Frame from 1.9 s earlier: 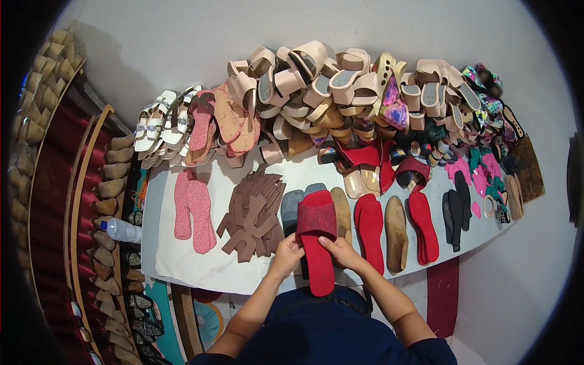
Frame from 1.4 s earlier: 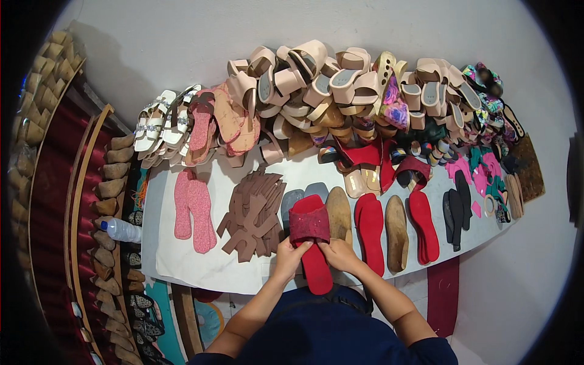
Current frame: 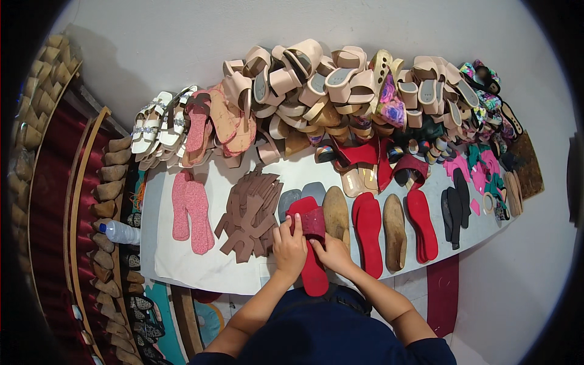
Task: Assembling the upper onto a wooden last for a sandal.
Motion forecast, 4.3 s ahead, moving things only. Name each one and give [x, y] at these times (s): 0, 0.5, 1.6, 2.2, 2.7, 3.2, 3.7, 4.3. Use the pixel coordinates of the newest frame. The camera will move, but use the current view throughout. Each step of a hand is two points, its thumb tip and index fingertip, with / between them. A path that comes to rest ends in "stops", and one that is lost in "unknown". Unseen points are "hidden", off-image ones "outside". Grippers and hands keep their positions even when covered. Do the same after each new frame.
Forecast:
left hand: [300, 236]/[298, 215] [268, 199]/[304, 202] [279, 208]/[310, 207] [277, 212]/[302, 209] [284, 207]/[292, 207] [290, 203]/[294, 201] unknown
right hand: [314, 241]/[317, 237] [309, 243]/[305, 237] [301, 242]/[286, 216] [306, 239]/[305, 202] [319, 242]/[321, 219] [319, 240]/[318, 224] [317, 242]/[313, 226] [313, 241]/[310, 228]

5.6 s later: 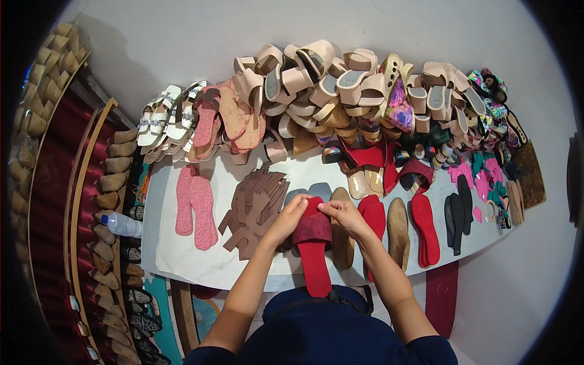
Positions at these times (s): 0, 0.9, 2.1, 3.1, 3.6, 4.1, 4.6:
red slide sandal with maroon strap: [313, 245] [318, 244] [303, 215] [317, 237] stops
left hand: [303, 199]/[310, 197] [295, 208]/[323, 209] [289, 212]/[315, 209] [313, 228]/[332, 242] [311, 229]/[334, 246] [331, 250]/[333, 244] [332, 253]/[332, 245]
right hand: [321, 204]/[319, 212] [320, 214]/[319, 210] [306, 259]/[320, 228] [331, 219]/[337, 216] [346, 220]/[348, 217] [346, 218]/[341, 197] [348, 206]/[344, 186]

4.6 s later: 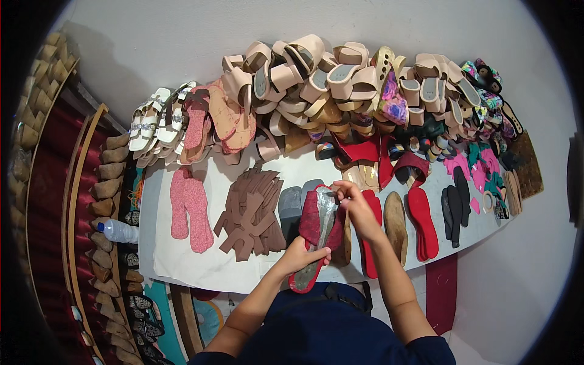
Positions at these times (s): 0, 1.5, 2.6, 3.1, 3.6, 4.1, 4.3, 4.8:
red slide sandal with maroon strap: [317, 236] [319, 230] [308, 222] [308, 215] [315, 229] [318, 231] [312, 230] [320, 223]
left hand: [329, 251]/[329, 243] [333, 244]/[329, 235] [295, 217]/[309, 216] [297, 218]/[312, 220] [310, 222]/[326, 235] [315, 226]/[329, 236] [305, 227]/[325, 233] [318, 234]/[322, 242]
right hand: [343, 204]/[339, 183] [350, 179]/[351, 171] [316, 229]/[315, 213] [311, 232]/[309, 223] [316, 177]/[313, 173] [318, 156]/[307, 163] [351, 155]/[339, 152] [357, 187]/[356, 182]

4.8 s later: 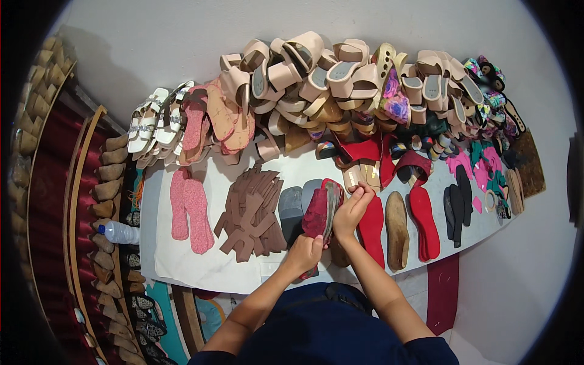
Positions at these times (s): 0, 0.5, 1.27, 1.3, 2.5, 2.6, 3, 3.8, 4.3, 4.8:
red slide sandal with maroon strap: [320, 224] [318, 225] [317, 220] [317, 219] [272, 233] [273, 233] [263, 231] [270, 224] [288, 218] [295, 219]
black rubber outsole: [291, 226] [291, 226] [291, 226] [291, 226] [291, 226] [291, 226] [291, 226] [292, 237] [290, 247] [306, 215]
left hand: [318, 235]/[323, 243] [316, 235]/[319, 246] [312, 222]/[315, 230] [311, 220]/[314, 229] [247, 225]/[283, 223] [247, 225]/[283, 223] [237, 225]/[274, 221] [247, 218]/[281, 216] [262, 209]/[297, 208] [276, 210]/[304, 205]
right hand: [358, 188]/[357, 182] [356, 172]/[353, 169] [347, 186]/[347, 181] [345, 189]/[345, 183] [339, 226]/[349, 209] [339, 224]/[349, 207] [332, 224]/[337, 204] [311, 227]/[302, 220] [322, 237]/[312, 233] [331, 179]/[326, 167]

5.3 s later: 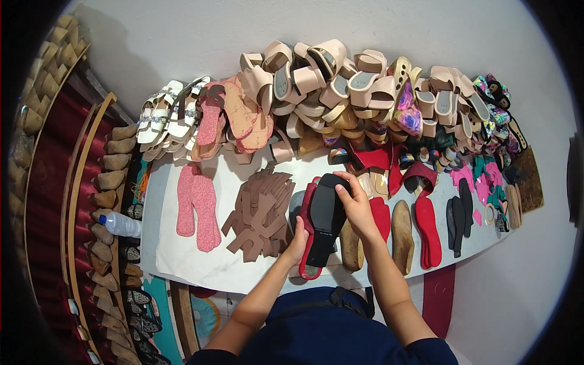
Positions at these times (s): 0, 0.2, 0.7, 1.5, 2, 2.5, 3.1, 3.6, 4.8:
red slide sandal with maroon strap: [308, 226] [309, 229] [309, 224] [310, 224] [315, 228] [314, 226] [318, 225] [321, 219] [333, 229]
black rubber outsole: [326, 219] [328, 222] [326, 223] [329, 223] [333, 225] [332, 221] [336, 223] [331, 234] hidden
left hand: [299, 214]/[327, 212] [298, 214]/[323, 211] [310, 220]/[329, 219] [335, 241]/[337, 228] [336, 250]/[337, 229] [325, 253]/[333, 226] [327, 257]/[341, 236] [326, 249]/[335, 227] [323, 240]/[328, 233]
right hand: [337, 187]/[335, 175] [340, 191]/[337, 179] [337, 193]/[336, 179] [334, 181]/[334, 171] [333, 171]/[339, 184] [339, 162]/[341, 182] [344, 165]/[346, 184] [329, 184]/[335, 170] [363, 166]/[348, 190]

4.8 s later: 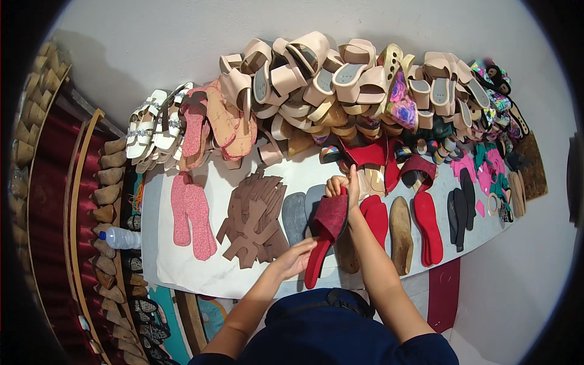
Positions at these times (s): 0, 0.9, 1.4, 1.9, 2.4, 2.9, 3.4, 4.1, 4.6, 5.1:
red slide sandal with maroon strap: [327, 233] [310, 214] [306, 213] [293, 214] [282, 226] [286, 236] [309, 244] [315, 233] [312, 237] [311, 240]
multicolored block heel: [330, 154] [330, 154] [326, 154] [320, 175] [315, 255] [314, 272] [321, 271] hidden hidden hidden
left hand: [316, 245]/[322, 236] [306, 227]/[308, 222] [304, 234]/[308, 221] [293, 235]/[297, 223] [285, 248]/[287, 234] [289, 256]/[292, 242] [308, 266]/[312, 251] [311, 261]/[311, 250] [311, 264]/[308, 255] [310, 264]/[305, 256]
right hand: [354, 165]/[340, 191] [314, 177]/[310, 175] [322, 161]/[321, 151] [331, 179]/[323, 168] [323, 257]/[318, 252] [327, 280]/[323, 269] [336, 211]/[323, 215] [322, 189]/[317, 183] [319, 196]/[315, 190] [324, 199]/[322, 191]

